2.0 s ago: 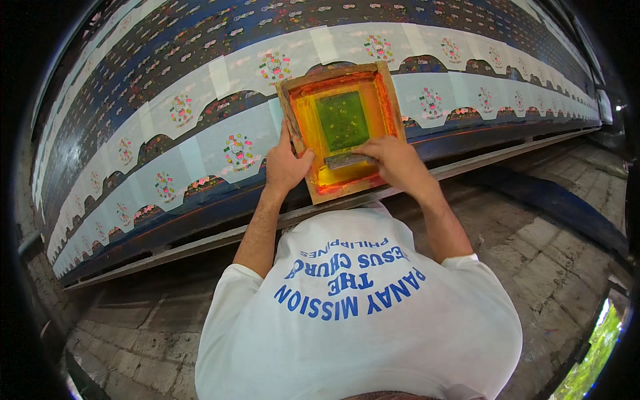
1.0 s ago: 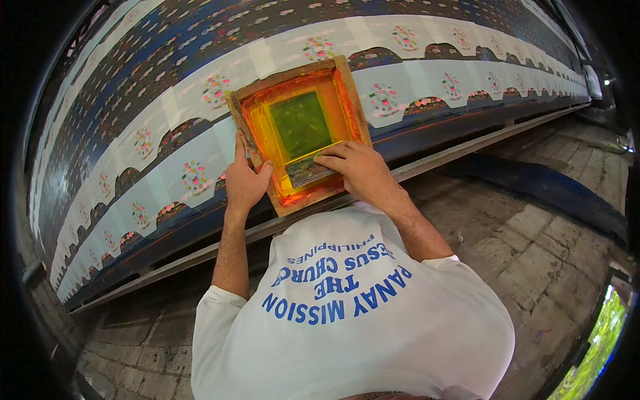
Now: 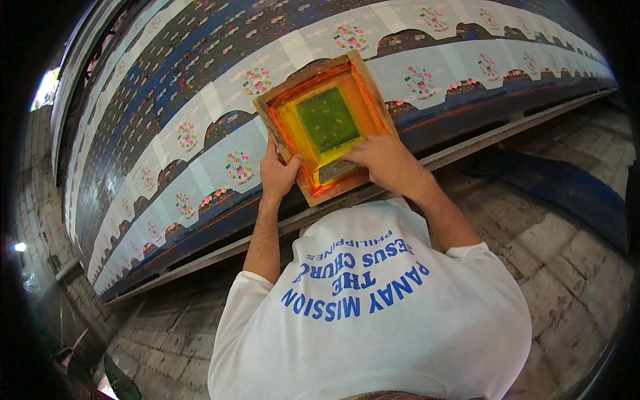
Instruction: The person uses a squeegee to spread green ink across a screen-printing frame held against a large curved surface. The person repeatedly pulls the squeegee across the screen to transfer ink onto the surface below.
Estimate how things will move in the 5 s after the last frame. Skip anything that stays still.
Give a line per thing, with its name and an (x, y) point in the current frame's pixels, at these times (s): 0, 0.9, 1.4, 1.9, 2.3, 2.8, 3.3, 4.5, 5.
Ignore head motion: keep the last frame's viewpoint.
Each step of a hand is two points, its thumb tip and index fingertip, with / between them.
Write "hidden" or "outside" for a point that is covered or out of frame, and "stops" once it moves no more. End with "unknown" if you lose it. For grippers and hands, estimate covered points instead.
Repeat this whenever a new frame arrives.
wooden screen-printing frame: (328, 126) (336, 126) (335, 126) (400, 97) (407, 94) (404, 95) (410, 95) (429, 87) (475, 77)
small ink-stained squeegee: (342, 166) (337, 123) (347, 157) (423, 126) (435, 123) (431, 121) (418, 109) (457, 116) (503, 103)
left hand: (297, 155)/(271, 127) (303, 152)/(274, 126) (303, 153)/(270, 128) (369, 122)/(335, 91) (380, 116)/(350, 88) (379, 118)/(351, 90) (385, 116)/(351, 87) (404, 109)/(368, 77) (458, 91)/(431, 60)
right hand: (367, 162)/(348, 153) (360, 117)/(339, 113) (372, 157)/(350, 147) (443, 134)/(427, 120) (451, 133)/(437, 119) (449, 117)/(432, 109) (438, 106)/(420, 100) (476, 123)/(462, 110) (514, 112)/(505, 98)

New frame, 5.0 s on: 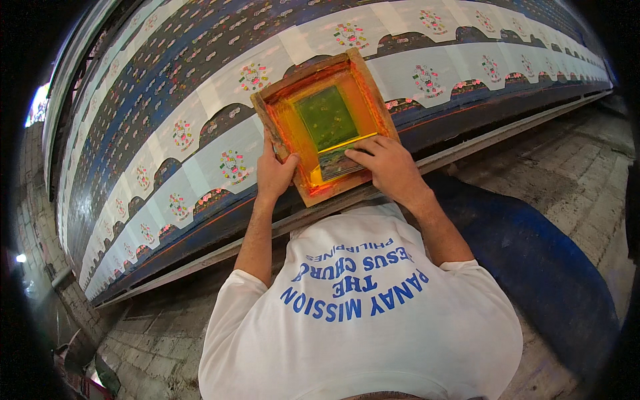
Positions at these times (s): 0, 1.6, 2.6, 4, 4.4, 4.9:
wooden screen-printing frame: (327, 125) (330, 126) (413, 91) (424, 93) (419, 93) (475, 77)
small ink-stained squeegee: (346, 159) (342, 143) (435, 116) (419, 67) (442, 119) (498, 101)
left hand: (293, 153)/(264, 124) (301, 154)/(268, 126) (386, 112)/(357, 80) (396, 110)/(359, 80) (393, 113)/(357, 83) (458, 92)/(431, 62)
right hand: (369, 166)/(350, 152) (370, 143)/(348, 134) (454, 129)/(442, 113) (442, 70)/(423, 61) (462, 125)/(447, 111) (511, 108)/(501, 96)

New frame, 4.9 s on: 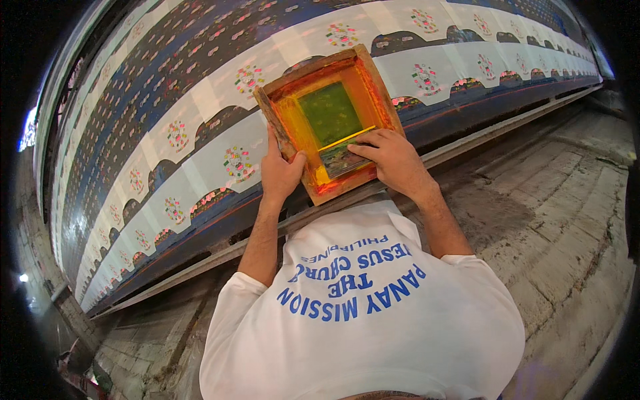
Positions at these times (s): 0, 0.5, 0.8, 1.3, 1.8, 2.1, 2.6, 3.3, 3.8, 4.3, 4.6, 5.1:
wooden screen-printing frame: (331, 123) (329, 122) (331, 119) (339, 123) (338, 123) (339, 121) (414, 91) (411, 91) (415, 91) (424, 91) (420, 92) (449, 79)
small ink-stained squeegee: (347, 155) (342, 150) (311, 94) (346, 149) (342, 115) (359, 152) (437, 119) (440, 117) (428, 98) (418, 60) (435, 107) (473, 107)
left hand: (298, 153)/(264, 125) (298, 152)/(269, 122) (302, 147)/(273, 117) (301, 140)/(277, 123) (303, 139)/(273, 121) (305, 142)/(271, 118) (386, 108)/(352, 76) (386, 108)/(357, 79) (390, 107)/(358, 77) (395, 104)/(359, 75) (394, 107)/(357, 78) (427, 93)/(396, 61)
right hand: (373, 158)/(351, 148) (367, 151)/(348, 140) (334, 94)/(315, 88) (375, 148)/(351, 139) (370, 114)/(349, 107) (386, 156)/(365, 143) (456, 127)/(443, 114) (458, 116)/(443, 108) (451, 102)/(433, 93) (437, 61)/(422, 52) (457, 108)/(439, 98) (487, 113)/(476, 102)

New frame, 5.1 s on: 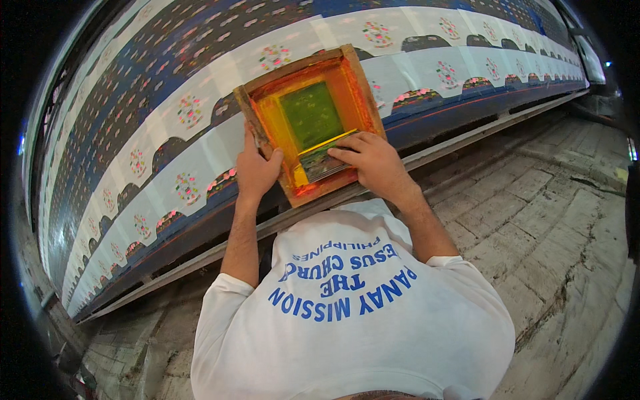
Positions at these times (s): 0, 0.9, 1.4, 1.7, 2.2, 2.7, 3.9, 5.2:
wooden screen-printing frame: (312, 123) (357, 104) (363, 108) (367, 107) (369, 109) (415, 87) (434, 85) (461, 75)
small ink-stained squeegee: (328, 159) (359, 85) (377, 140) (364, 78) (387, 135) (438, 113) (451, 103) (483, 100)
left hand: (277, 150)/(243, 120) (325, 124)/(297, 97) (331, 126)/(298, 97) (334, 124)/(298, 95) (336, 128)/(300, 98) (389, 104)/(358, 70) (415, 98)/(385, 70) (446, 86)/(420, 56)
right hand: (353, 161)/(333, 152) (383, 88)/(364, 80) (400, 138)/(380, 132) (389, 78)/(370, 69) (412, 138)/(393, 126) (458, 119)/(445, 105) (465, 104)/(453, 95) (495, 108)/(488, 97)

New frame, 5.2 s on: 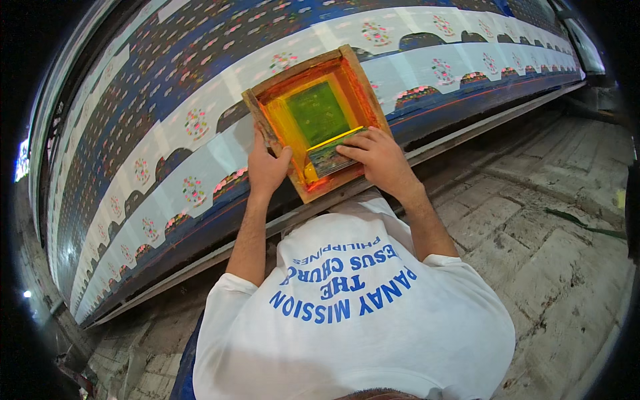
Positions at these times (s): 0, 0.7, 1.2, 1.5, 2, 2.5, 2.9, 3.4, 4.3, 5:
wooden screen-printing frame: (318, 121) (354, 107) (358, 109) (362, 108) (367, 109) (393, 95) (429, 84) (425, 85) (438, 85) (443, 81)
small ink-stained squeegee: (335, 154) (375, 133) (367, 122) (374, 123) (380, 116) (419, 118) (456, 106) (437, 73) (433, 59) (464, 104)
left hand: (287, 147)/(254, 120) (327, 127)/(297, 103) (331, 129)/(299, 107) (337, 128)/(303, 104) (340, 128)/(306, 102) (368, 113)/(336, 87) (410, 97)/(382, 73) (407, 96)/(379, 73) (419, 96)/(385, 73) (427, 93)/(395, 66)
right hand: (362, 157)/(341, 147) (398, 130)/(380, 122) (387, 118)/(370, 114) (401, 119)/(379, 111) (406, 118)/(386, 108) (440, 123)/(424, 111) (469, 116)/(459, 101) (454, 76)/(439, 67) (448, 61)/(434, 54) (480, 110)/(468, 98)

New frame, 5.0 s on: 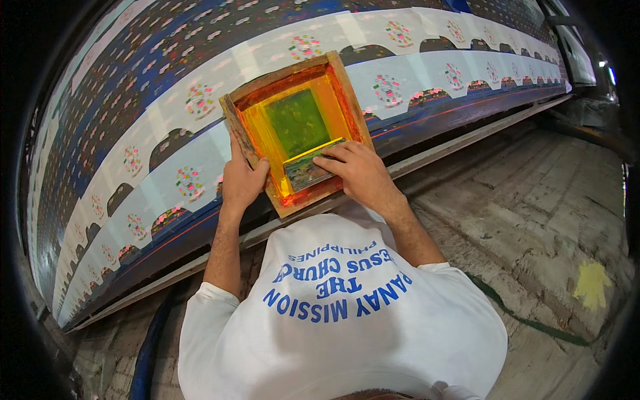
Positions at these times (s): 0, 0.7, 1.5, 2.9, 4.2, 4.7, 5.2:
wooden screen-printing frame: (299, 131) (370, 102) (378, 100) (387, 102) (436, 85) (442, 87) (452, 86)
small ink-stained squeegee: (313, 168) (396, 132) (372, 94) (417, 128) (457, 108) (454, 88) (447, 57)
left hand: (265, 159)/(230, 129) (342, 121)/(310, 92) (344, 104)/(315, 91) (359, 121)/(325, 88) (422, 99)/(395, 71) (425, 98)/(393, 70) (432, 96)/(399, 67)
right hand: (342, 172)/(319, 159) (413, 143)/(400, 127) (393, 95)/(375, 86) (439, 135)/(423, 121) (469, 107)/(458, 100) (469, 93)/(457, 84) (462, 64)/(449, 55)

